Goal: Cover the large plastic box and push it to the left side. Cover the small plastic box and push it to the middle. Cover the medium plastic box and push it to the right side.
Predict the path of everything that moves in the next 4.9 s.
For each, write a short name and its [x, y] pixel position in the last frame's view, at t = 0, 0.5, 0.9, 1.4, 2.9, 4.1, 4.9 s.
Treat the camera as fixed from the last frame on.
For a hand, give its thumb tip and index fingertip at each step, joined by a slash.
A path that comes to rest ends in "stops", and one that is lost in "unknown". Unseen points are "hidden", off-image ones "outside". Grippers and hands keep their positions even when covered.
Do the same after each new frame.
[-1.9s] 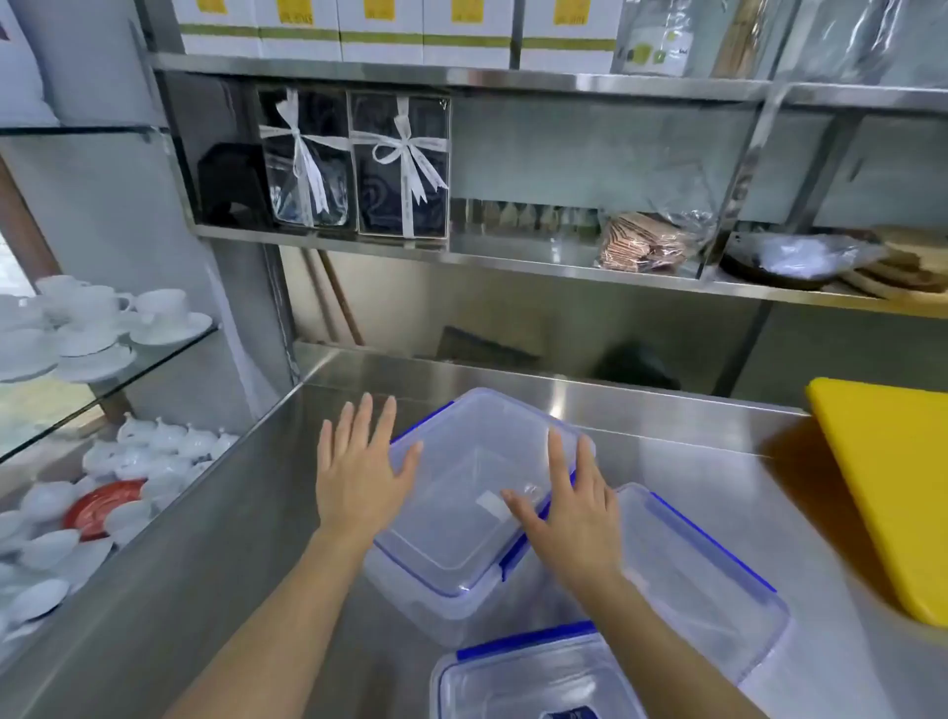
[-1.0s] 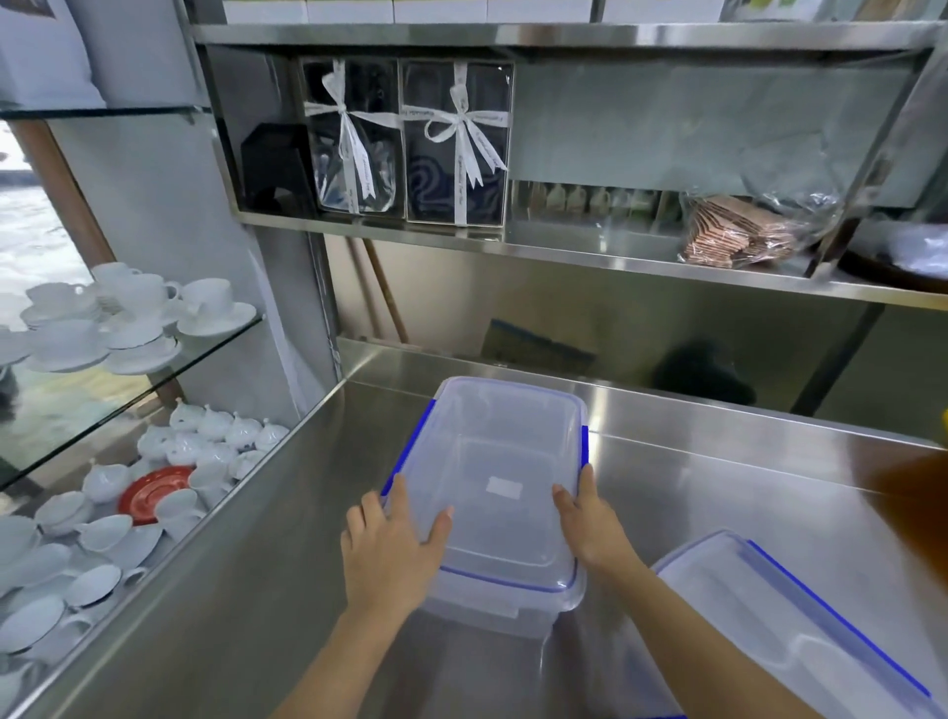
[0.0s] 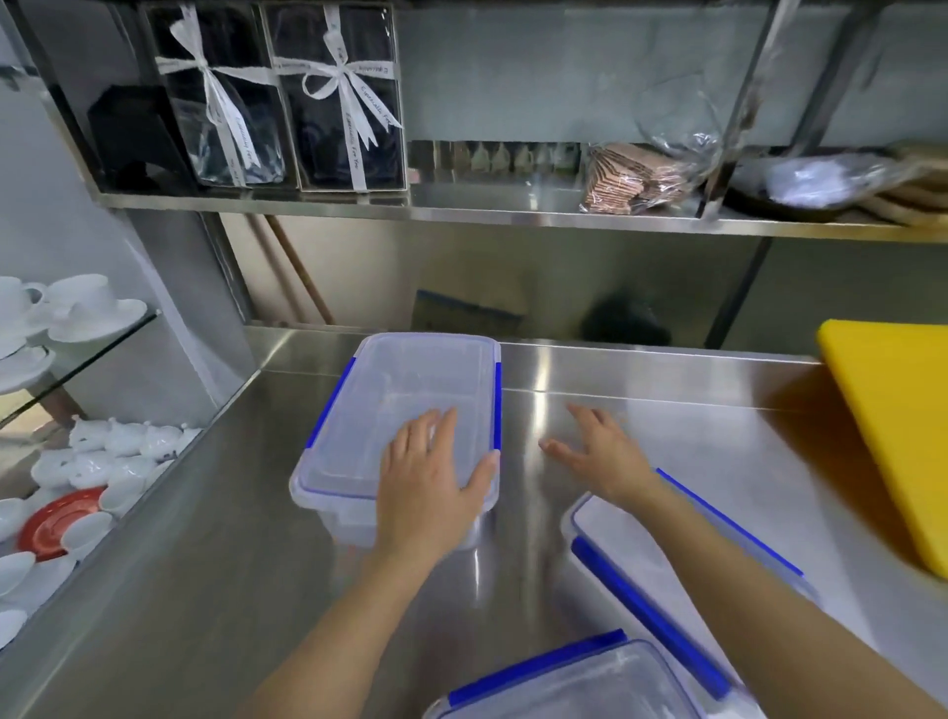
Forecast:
small clear plastic box with blue clips: [696, 581] [674, 574] [648, 534] [648, 524] [612, 426] stops
medium clear plastic box with blue label: [570, 688] [570, 688] [570, 688] [570, 688] [570, 688] outside [769, 525]
left hand: [495, 446]/[454, 411] [655, 594]/[625, 608] [680, 589]/[582, 502] [655, 593]/[623, 501] [593, 634]/[562, 577] outside/[598, 657] [759, 588]/[751, 511]
right hand: [540, 437]/[565, 401] [690, 553]/[693, 498] [664, 512]/[710, 492] [699, 625]/[674, 497] [649, 601]/[660, 561] outside/[753, 700] [864, 607]/[851, 540]

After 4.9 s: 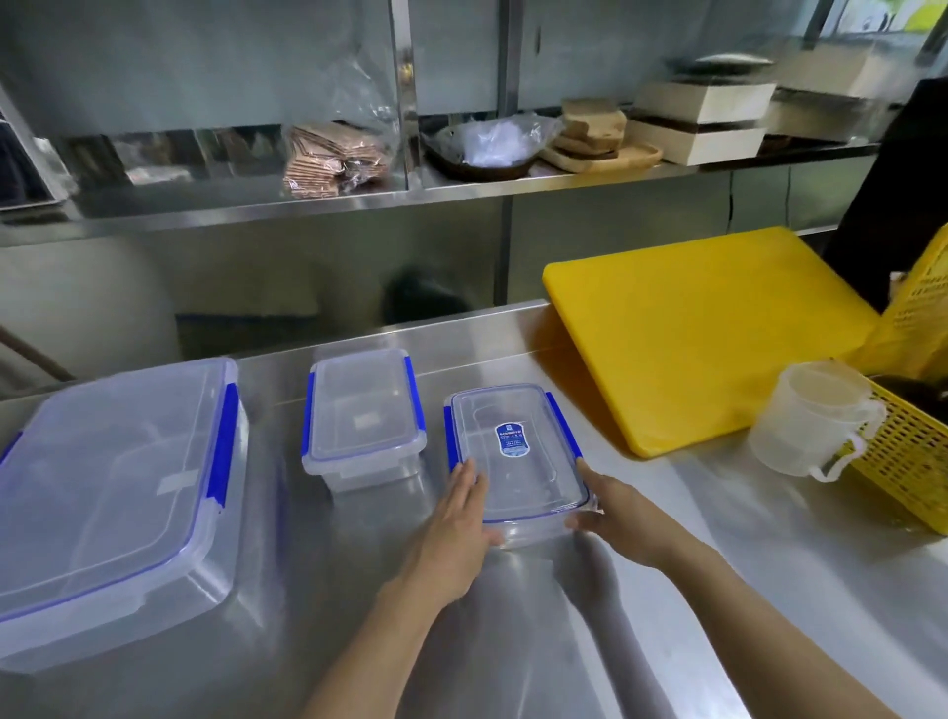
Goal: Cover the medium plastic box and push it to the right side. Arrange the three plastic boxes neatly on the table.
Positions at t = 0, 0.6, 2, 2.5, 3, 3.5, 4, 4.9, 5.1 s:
large clear plastic box with blue clips: [111, 501] [111, 501] [111, 501] [142, 495] [199, 444] [31, 543] stops
small clear plastic box with blue clips: [363, 415] [363, 415] [363, 415] [363, 415] [363, 415] [363, 415] [361, 408] [319, 421] [310, 426]
medium clear plastic box with blue label: [514, 460] [500, 376] [430, 369] stops
left hand: [493, 525]/[480, 458] [484, 427]/[475, 379] [17, 543]/outside outside outside [242, 381]/[240, 373] [323, 428]/[291, 417] [267, 417]/[243, 410] [352, 388]/[345, 376]
right hand: [563, 509]/[556, 454] [538, 406]/[545, 367] [170, 494]/[229, 444] [92, 523]/[186, 454] [134, 480]/[226, 423] [366, 379]/[384, 365] [362, 422]/[411, 400] [371, 390]/[390, 386] [454, 363]/[470, 353]

